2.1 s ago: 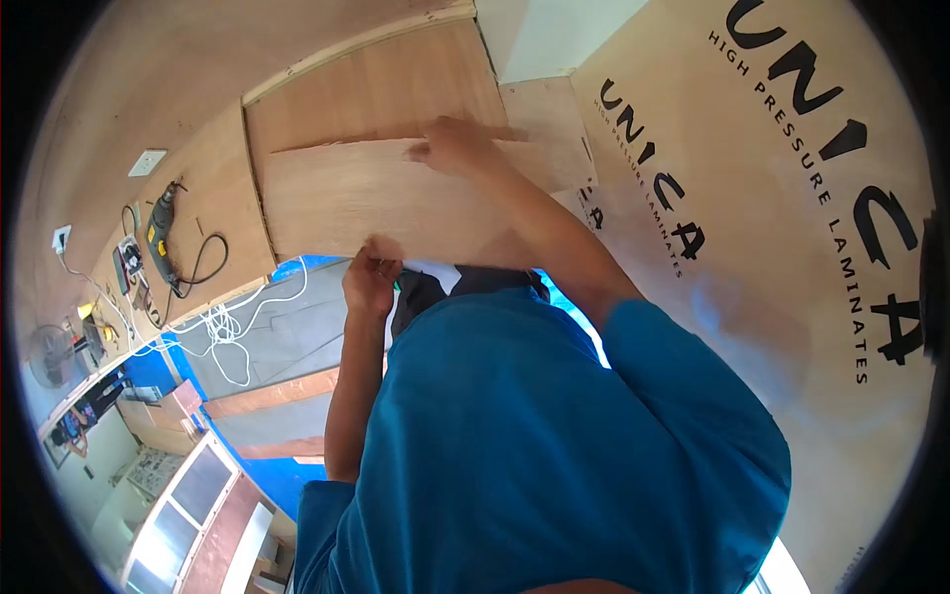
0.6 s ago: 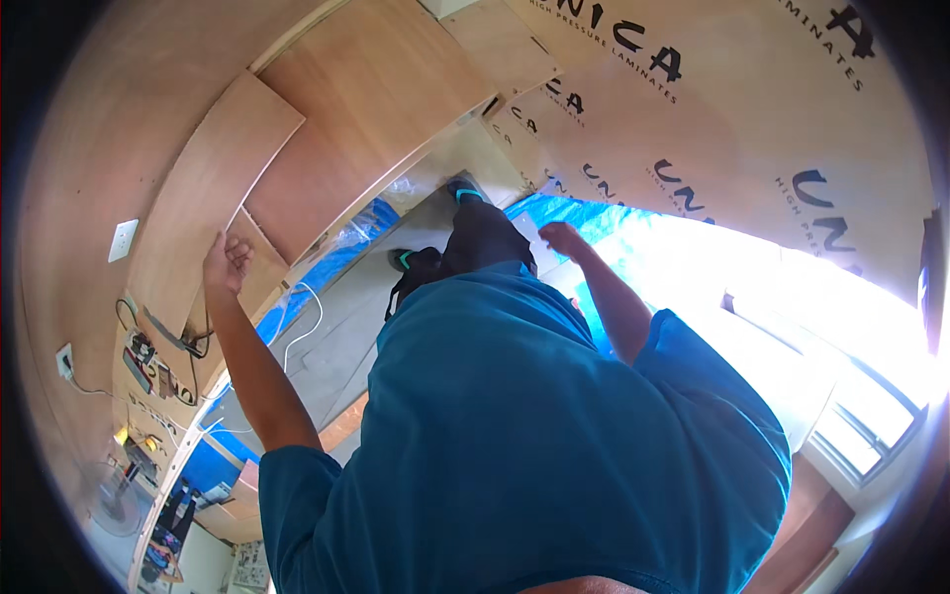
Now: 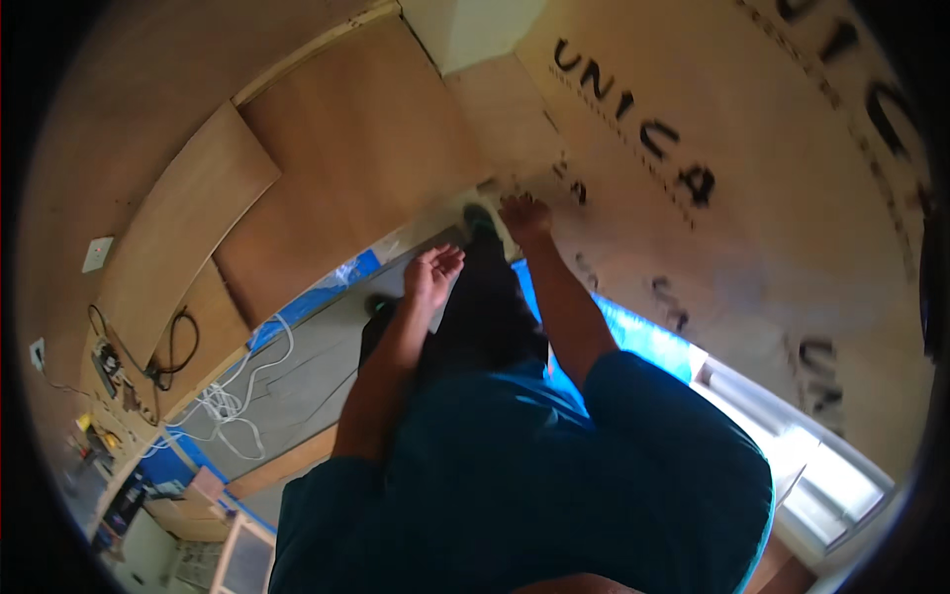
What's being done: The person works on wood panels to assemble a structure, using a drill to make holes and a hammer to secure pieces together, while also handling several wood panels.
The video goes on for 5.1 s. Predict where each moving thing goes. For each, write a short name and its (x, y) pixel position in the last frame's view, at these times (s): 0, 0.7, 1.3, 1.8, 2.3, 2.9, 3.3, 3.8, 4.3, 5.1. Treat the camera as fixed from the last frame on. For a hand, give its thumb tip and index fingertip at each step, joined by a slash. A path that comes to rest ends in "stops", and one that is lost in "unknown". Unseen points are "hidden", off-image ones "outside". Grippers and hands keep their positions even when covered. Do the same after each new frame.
left hand: (432, 247)/(445, 245) (454, 194)/(464, 175) (461, 199)/(469, 187) (507, 198)/(503, 197) (513, 186)/(517, 197) (523, 186)/(513, 194) (517, 193)/(513, 214) (516, 186)/(506, 208) (514, 176)/(521, 177) (479, 208)/(487, 203)
right hand: (531, 199)/(517, 195) (523, 163)/(508, 161) (526, 162)/(510, 164) (563, 158)/(535, 157) (564, 163)/(540, 164) unknown

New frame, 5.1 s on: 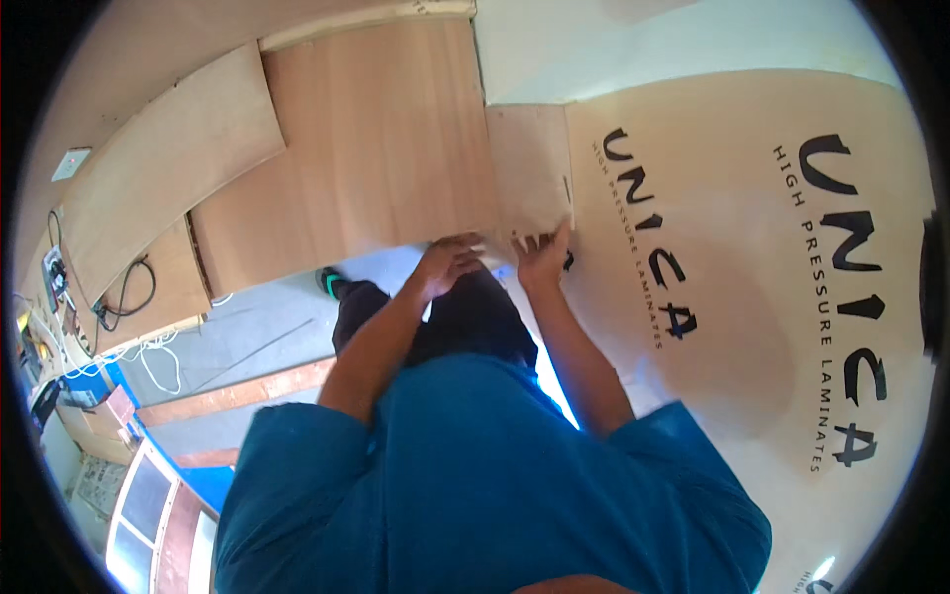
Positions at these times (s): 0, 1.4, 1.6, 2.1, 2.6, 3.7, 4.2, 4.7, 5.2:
left hand: (465, 234)/(473, 228) (434, 208)/(449, 192) (435, 207)/(453, 194) (470, 238)/(469, 232) (482, 212)/(487, 217) unknown
right hand: (571, 224)/(545, 217) (519, 192)/(505, 189) (521, 192)/(507, 189) (529, 213)/(512, 211) (503, 235)/(495, 235) (407, 378)/(407, 374) (479, 357)/(476, 352) (462, 363)/(458, 363) (479, 329)/(476, 325)

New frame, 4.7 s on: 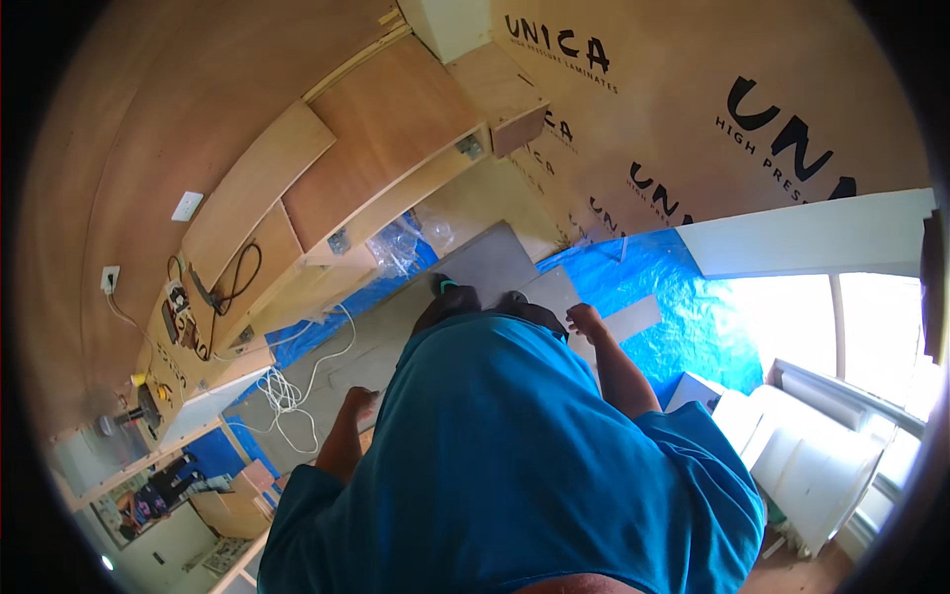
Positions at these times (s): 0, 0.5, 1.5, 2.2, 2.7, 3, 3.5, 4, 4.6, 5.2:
wooden-handled claw hammer: hidden hidden hidden (784, 99) (772, 83) (783, 92) (762, 337) (625, 330) (510, 137) (475, 113)
left hand: (378, 393)/(373, 399) (396, 346)/(392, 344) (335, 270)/(338, 269) (621, 292)/(622, 283) (781, 111)/(767, 117) (788, 124)/(780, 119) (722, 353)/(719, 334) (623, 345)/(615, 328) (523, 143)/(503, 148) (488, 127)/(479, 137)
right hand: (566, 313)/(563, 317) (565, 268)/(563, 268) (510, 332)/(512, 329) (648, 382)/(644, 379) (680, 356)/(677, 357) (675, 415)/(672, 416) (761, 306)/(757, 303) (729, 238)/(722, 221) (830, 154)/(843, 155) (818, 160)/(834, 164)

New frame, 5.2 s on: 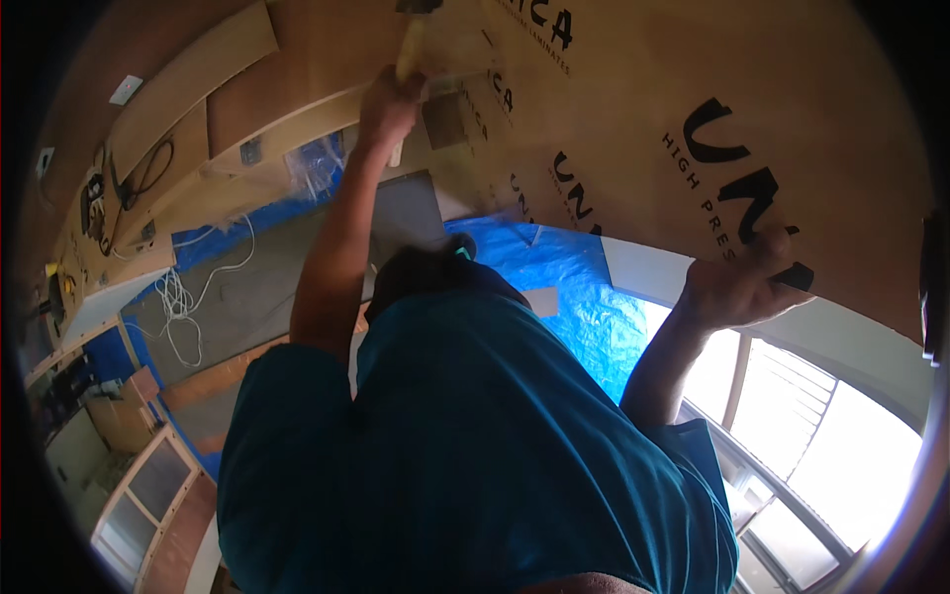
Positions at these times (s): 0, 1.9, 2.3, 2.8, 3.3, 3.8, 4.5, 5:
wooden-handled claw hammer: (410, 52) (266, 296) (286, 260) (404, 200) (453, 116) (453, 105) (448, 120) (443, 115)
left hand: (421, 71)/(410, 79) (280, 316)/(275, 325) (300, 284)/(290, 285) (417, 233)/(413, 233) (472, 128)/(470, 129) (471, 117)/(471, 116) (468, 136)/(468, 135) (465, 138)/(466, 130)
right hand: (775, 230)/(792, 242) (467, 70)/(461, 74) (471, 71)/(468, 73) (468, 91)/(467, 89) (500, 280)/(495, 281) (493, 258)/(489, 258) (470, 220)/(466, 220) (482, 125)/(478, 125)

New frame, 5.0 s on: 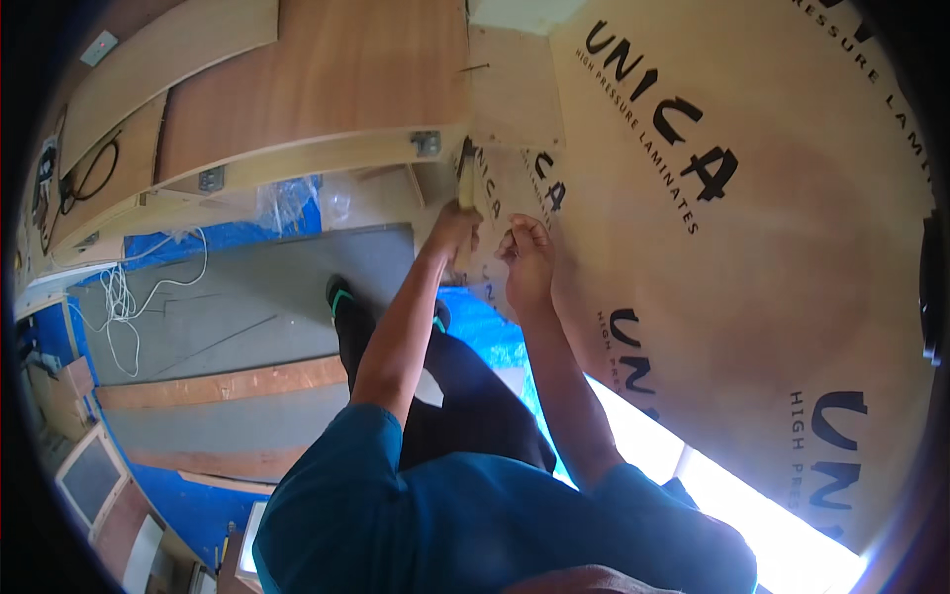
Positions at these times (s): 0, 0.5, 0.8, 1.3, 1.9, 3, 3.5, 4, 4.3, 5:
wooden-handled claw hammer: (466, 190) (461, 204) (479, 170) (479, 186) (470, 184) (367, 343) (331, 348) (287, 55) (294, 53) (332, 54)
left hand: (481, 219)/(482, 207) (475, 227)/(474, 227) (495, 170)/(497, 166) (495, 184)/(495, 175) (486, 197)/(483, 193) (377, 378)/(372, 368) (333, 384)/(324, 372) (267, 92)/(266, 57) (275, 80)/(271, 51) (307, 125)/(309, 73)
right hand: (515, 218)/(509, 217) (543, 175)/(536, 172) (526, 138)/(515, 145) (524, 132)/(517, 153) (523, 131)/(517, 153) (383, 172)/(374, 163) (488, 124)/(480, 118) (498, 140)/(489, 132) (504, 136)/(500, 112) (417, 196)/(432, 184)

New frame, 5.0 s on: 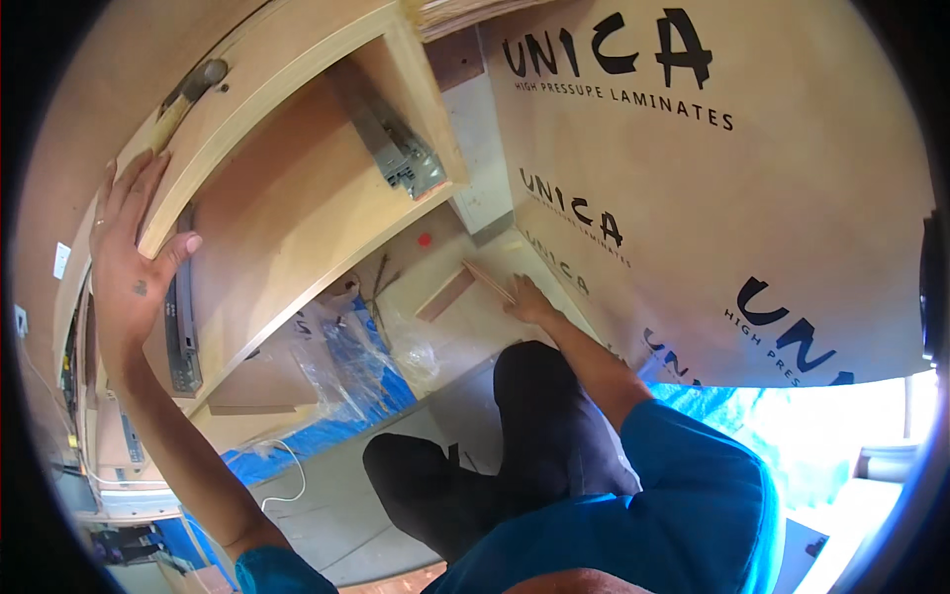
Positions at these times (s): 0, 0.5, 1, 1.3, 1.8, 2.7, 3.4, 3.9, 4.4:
small L-shaped wood piece: (465, 278) (516, 299) (561, 317) (535, 339) (535, 339) (535, 339) (535, 339) (535, 339) hidden
left hand: (192, 233)/(157, 153) (169, 227)/(153, 162) (162, 229)/(152, 167) (155, 232)/(148, 174) (150, 231)/(140, 184) (168, 223)/(156, 163) stops
right hand: (507, 301)/(517, 276) (552, 341)/(557, 330) (574, 347)/(576, 335) (496, 176)/(503, 152) (437, 99)/(438, 78) (427, 85)/(423, 95) (472, 254)/(470, 254) (464, 264)/(462, 266) (447, 274)/(446, 275)

